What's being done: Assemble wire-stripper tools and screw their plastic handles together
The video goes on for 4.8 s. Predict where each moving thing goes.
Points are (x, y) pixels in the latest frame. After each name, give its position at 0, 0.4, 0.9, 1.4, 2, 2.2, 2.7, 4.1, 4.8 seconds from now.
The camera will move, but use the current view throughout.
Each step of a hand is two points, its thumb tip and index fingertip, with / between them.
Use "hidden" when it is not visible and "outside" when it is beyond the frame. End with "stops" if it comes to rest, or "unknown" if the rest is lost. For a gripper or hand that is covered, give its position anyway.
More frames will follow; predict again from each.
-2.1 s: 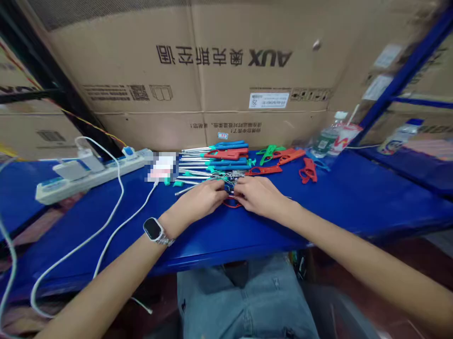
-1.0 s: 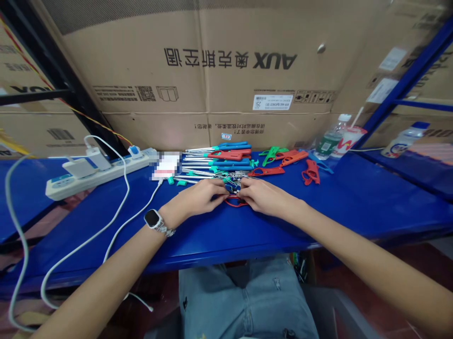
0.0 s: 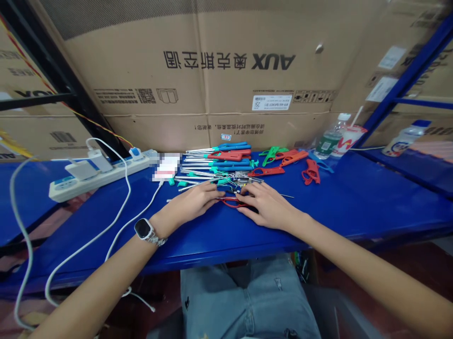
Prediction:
left hand: (219, 198)/(226, 198) (219, 199)/(221, 202) (214, 197)/(220, 197) (218, 200)/(220, 196) (212, 197)/(215, 199) (212, 197)/(215, 199) (213, 199)/(223, 196) (218, 200)/(221, 201) (219, 199)/(219, 202)

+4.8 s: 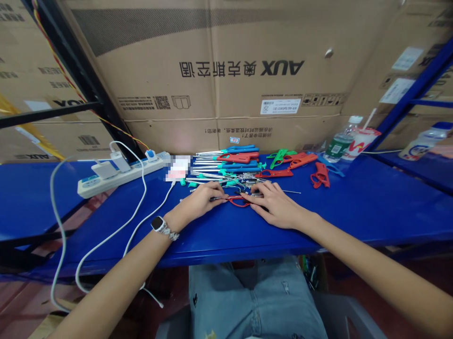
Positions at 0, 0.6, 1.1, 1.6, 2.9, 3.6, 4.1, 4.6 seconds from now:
red plastic handle cover half: (277, 173) (266, 175) (273, 169) (258, 184) (268, 178) (274, 181) stops
left hand: (228, 200)/(228, 203) (240, 188)/(240, 187) (266, 172)/(268, 167) (244, 191)/(247, 178) (227, 171)/(230, 174) (208, 173)/(211, 175) (211, 172)/(214, 173) (218, 172)/(219, 174)
right hand: (252, 205)/(239, 196) (269, 181)/(256, 179) (274, 172)/(268, 171) (253, 193)/(244, 178) (268, 179)/(267, 175) (226, 172)/(227, 175) stops

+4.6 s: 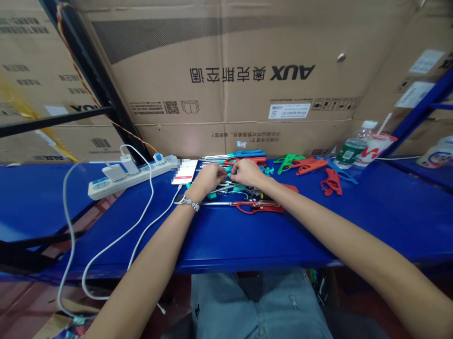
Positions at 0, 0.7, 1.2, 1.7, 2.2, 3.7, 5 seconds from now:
small green plastic trigger: (229, 174) (249, 191) (249, 195) (247, 202) (249, 204) (249, 210) (254, 207)
left hand: (225, 176)/(226, 179) (245, 190)/(245, 192) (252, 203)/(252, 195) (247, 207)/(252, 200) (251, 209)/(254, 203) (248, 209)/(252, 210) (247, 212)/(248, 210)
right hand: (233, 177)/(232, 177) (255, 189)/(252, 191) (255, 198)/(251, 199) (258, 203)/(258, 200) (257, 203)/(255, 202) (256, 204)/(254, 203) (250, 208)/(253, 208)

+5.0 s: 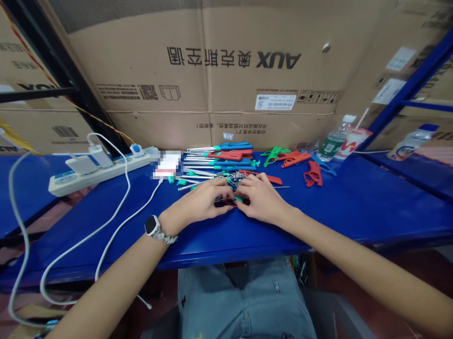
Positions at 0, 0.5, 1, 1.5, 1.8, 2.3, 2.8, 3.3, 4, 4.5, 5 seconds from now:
open red handle assembly with metal tube: (231, 202) (234, 201) (234, 202) (235, 202) (238, 200) (240, 198) (240, 198) (237, 199) (243, 198) stops
red plastic handle cover half: (266, 177) (266, 177) (266, 177) (266, 177) (266, 177) (263, 173) (262, 167) (257, 192) (268, 181) (266, 176) (261, 176)
left hand: (231, 205)/(232, 202) (230, 203)/(229, 207) (230, 203)/(229, 208) (230, 203)/(228, 207) (229, 202)/(232, 201) (240, 173)/(243, 175) (238, 171)/(241, 169) (237, 202)/(237, 188) (248, 193)/(242, 197) (248, 189)/(247, 189) (250, 202)/(245, 195)
right hand: (234, 201)/(237, 200) (240, 196)/(241, 200) (239, 197)/(240, 200) (238, 200)/(237, 200) (256, 185)/(246, 179) (261, 178)/(256, 172) (260, 177)/(253, 168) (251, 199)/(244, 192) (262, 185)/(256, 179) (254, 179)/(251, 177) (257, 195)/(257, 193)

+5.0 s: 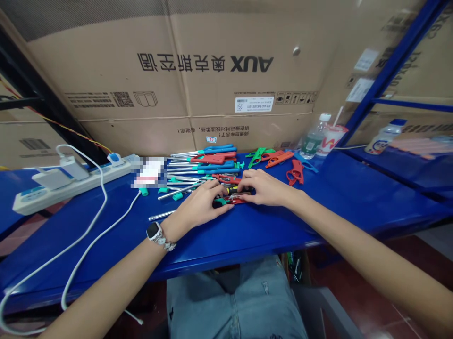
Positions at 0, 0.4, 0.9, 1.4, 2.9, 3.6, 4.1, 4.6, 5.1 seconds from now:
small green plastic trigger: (222, 201) (221, 201) (224, 204) (224, 202) (222, 201) (212, 204) stops
left hand: (232, 206)/(227, 199) (231, 204)/(227, 200) (229, 197)/(229, 198) (232, 207)/(232, 201) (231, 206)/(229, 196) (218, 198)/(222, 200) (216, 196)/(219, 200) (210, 205)/(218, 203) (226, 212)/(226, 198)

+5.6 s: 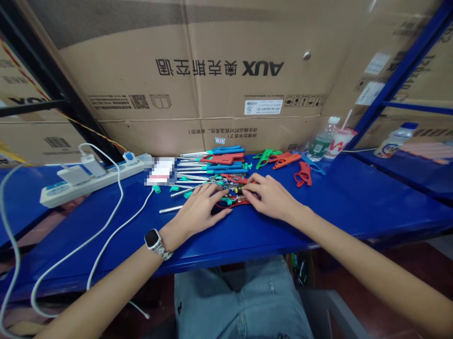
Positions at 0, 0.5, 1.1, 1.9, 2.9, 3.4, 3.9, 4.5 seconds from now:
open red handle assembly with metal tube: (229, 202) (225, 203) (225, 203) (225, 203) (223, 204) stops
red plastic handle cover half: (241, 180) (239, 181) (235, 173) (228, 200) (230, 201) (234, 200) (231, 199) (229, 198)
left hand: (231, 208)/(232, 194) (205, 181)/(216, 181) (218, 176)/(220, 172) (214, 176)/(209, 190) (215, 195)/(218, 194) (230, 210)/(224, 200) (226, 208)/(222, 199) (225, 209)/(218, 200)
right hand: (244, 190)/(243, 195) (242, 183)/(238, 177) (240, 173)/(234, 175) (229, 212)/(225, 195) (233, 207)/(230, 197) (239, 204)/(236, 196) (236, 205)/(234, 197) (234, 204)/(231, 196)

